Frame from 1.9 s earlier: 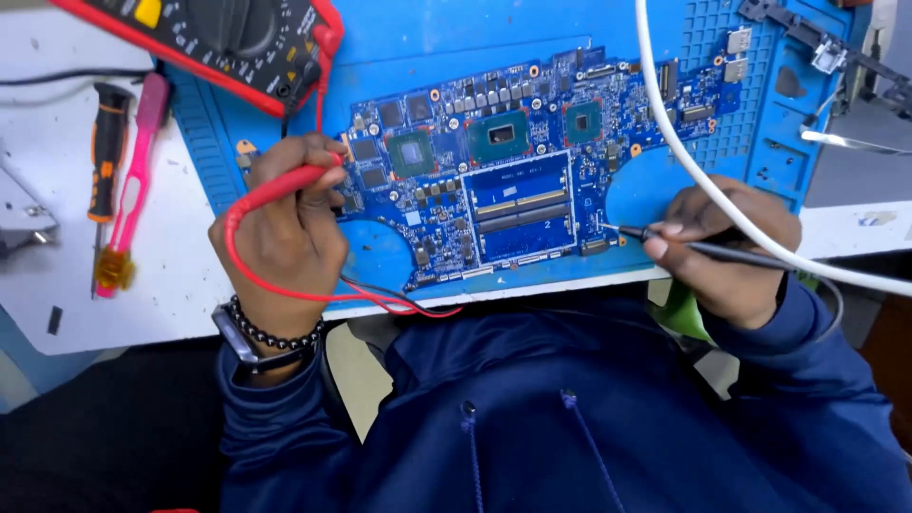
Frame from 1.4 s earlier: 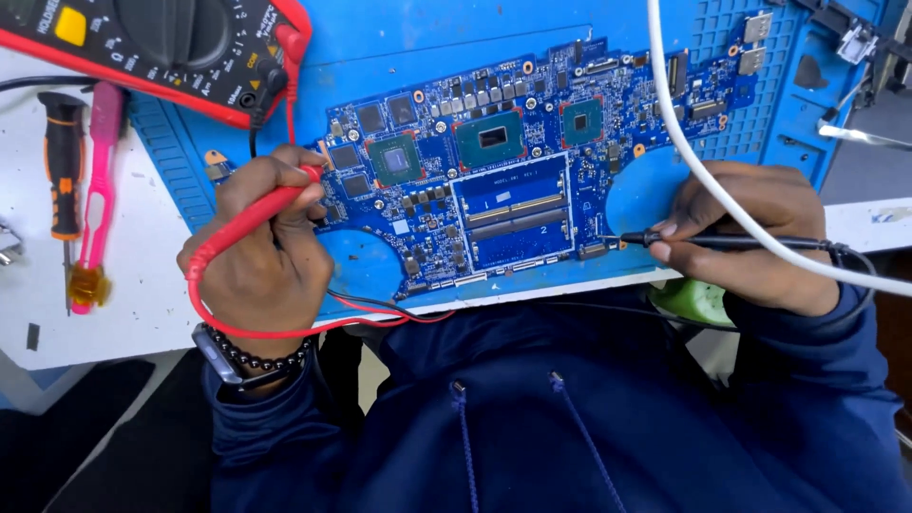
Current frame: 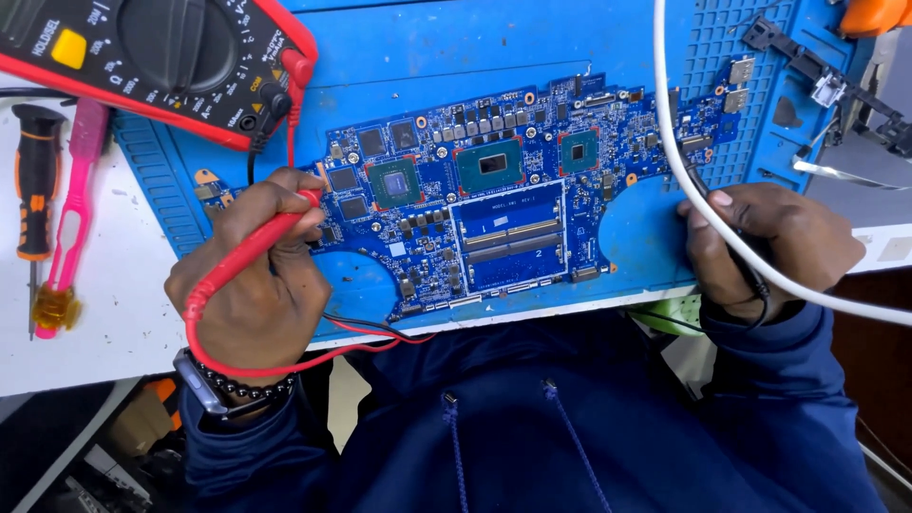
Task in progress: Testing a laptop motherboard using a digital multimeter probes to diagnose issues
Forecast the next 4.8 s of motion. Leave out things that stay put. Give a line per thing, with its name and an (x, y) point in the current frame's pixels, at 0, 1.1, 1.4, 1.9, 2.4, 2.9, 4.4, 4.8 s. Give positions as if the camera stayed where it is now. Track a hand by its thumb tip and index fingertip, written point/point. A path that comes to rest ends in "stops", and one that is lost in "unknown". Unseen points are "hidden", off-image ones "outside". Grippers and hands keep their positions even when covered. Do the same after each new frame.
left hand: (279, 199)/(298, 202) (290, 200)/(295, 199) (278, 200)/(292, 195) (270, 203)/(293, 196) (256, 210)/(294, 192) (271, 198)/(296, 192) (279, 197)/(296, 192) (269, 201)/(296, 193)

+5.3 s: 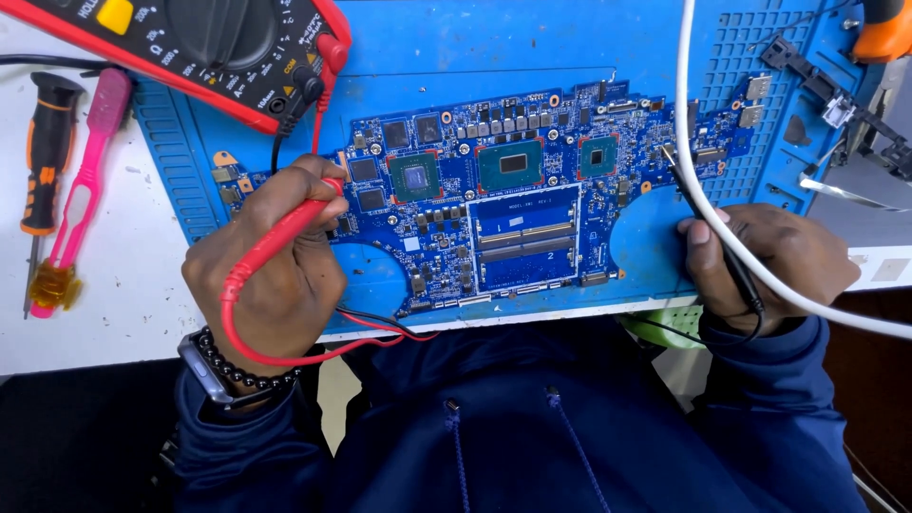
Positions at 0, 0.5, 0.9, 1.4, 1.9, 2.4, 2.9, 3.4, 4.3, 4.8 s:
left hand: (295, 185)/(321, 179) (308, 182)/(320, 178) (299, 182)/(321, 180) (312, 183)/(320, 181) (312, 181)/(319, 180) (314, 181)/(319, 180) (300, 187)/(321, 181) (303, 185)/(320, 182) (304, 186)/(320, 181) (310, 184)/(320, 182)

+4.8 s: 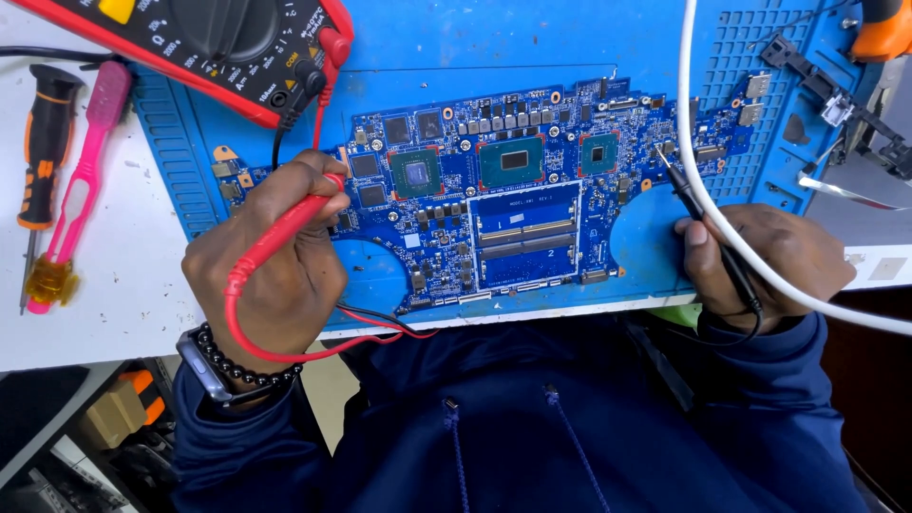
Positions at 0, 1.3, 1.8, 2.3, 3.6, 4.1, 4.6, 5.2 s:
black multimeter probe: (708, 228) (799, 205) (736, 199) (721, 209) (721, 205) stops
right hand: (689, 223)/(718, 235) (775, 195)/(789, 170) (750, 223)/(775, 191) (733, 231)/(743, 211) (734, 222)/(744, 205) (732, 222)/(742, 206) (732, 213)/(728, 210) (734, 213)/(733, 196)

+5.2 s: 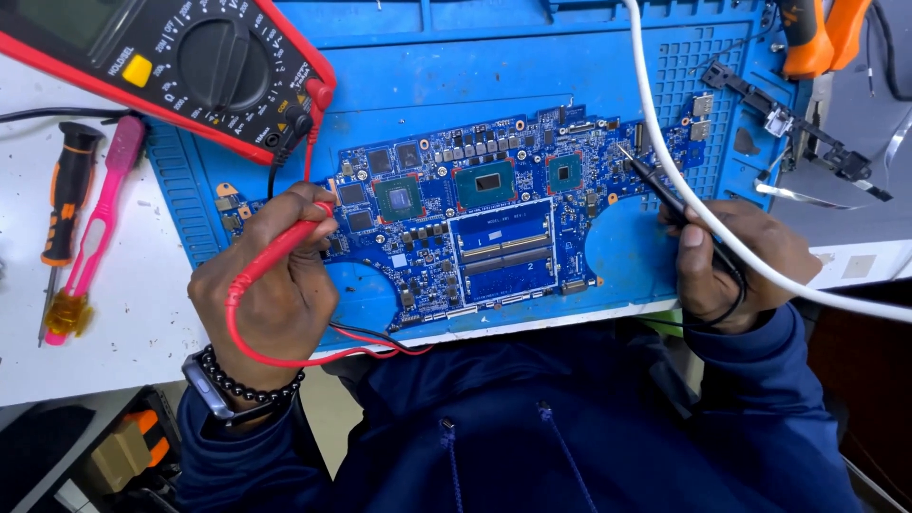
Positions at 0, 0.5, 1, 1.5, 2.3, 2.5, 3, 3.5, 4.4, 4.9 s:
right hand: (691, 223)/(691, 208) (686, 222)/(676, 219) (684, 220)/(683, 210) (687, 223)/(680, 212) (687, 221)/(681, 216) (688, 223)/(690, 206) (669, 226)/(699, 219) (669, 220)/(691, 220) (670, 218)/(699, 224) (669, 219)/(701, 227)

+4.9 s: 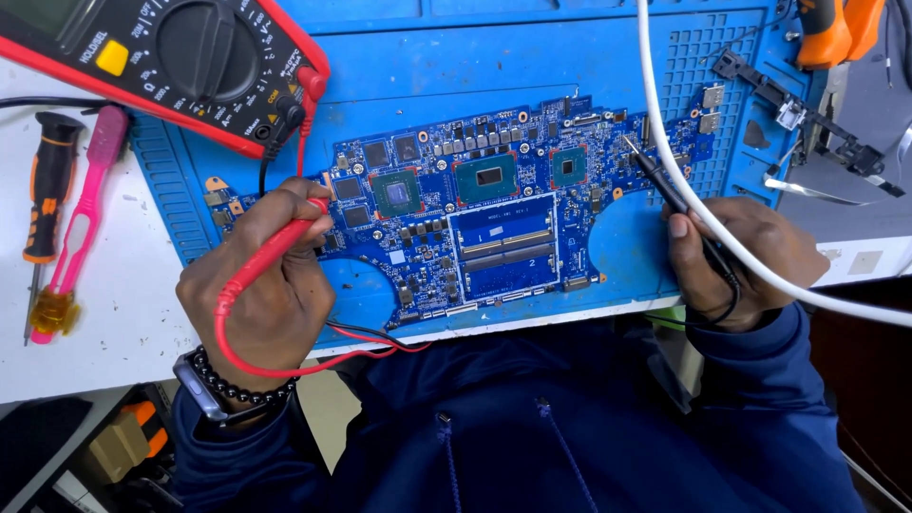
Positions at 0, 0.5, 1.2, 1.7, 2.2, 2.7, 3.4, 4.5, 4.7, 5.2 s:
black multimeter probe: (683, 211) (681, 210) (681, 214) (681, 212) (680, 212) (689, 213) outside (788, 78) (778, 91) (768, 89)
red multimeter probe: (269, 248) (268, 249) (267, 249) (266, 251) (268, 252) (273, 248) (278, 252) (258, 245) (254, 250) (248, 247)
left hand: (305, 202)/(304, 197) (297, 204)/(304, 199) (306, 204)/(303, 197) (304, 203)/(301, 197) (305, 204)/(303, 197) (306, 205)/(306, 199) (313, 214)/(311, 197) (292, 207)/(314, 209) (278, 207)/(310, 208) (283, 201)/(301, 204)
right hand: (674, 215)/(708, 224) (672, 216)/(704, 224) (676, 219)/(716, 225) (674, 219)/(701, 221) (676, 217)/(703, 224) (680, 218)/(710, 220) (903, 227)/outside (731, 91)/(729, 78) (707, 96)/(722, 86) (703, 86)/(722, 72)

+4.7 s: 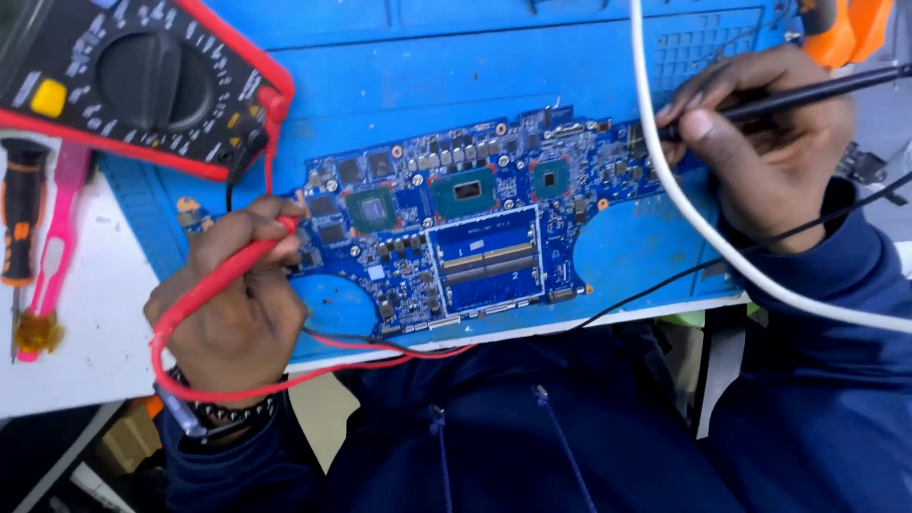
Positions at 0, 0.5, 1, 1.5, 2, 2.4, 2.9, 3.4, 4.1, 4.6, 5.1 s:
right hand: (694, 108)/(712, 96) (692, 96)/(713, 80) (684, 98)/(705, 87) (679, 99)/(704, 86) (676, 101)/(706, 87) (678, 103)/(705, 90) (683, 99)/(707, 86) stops

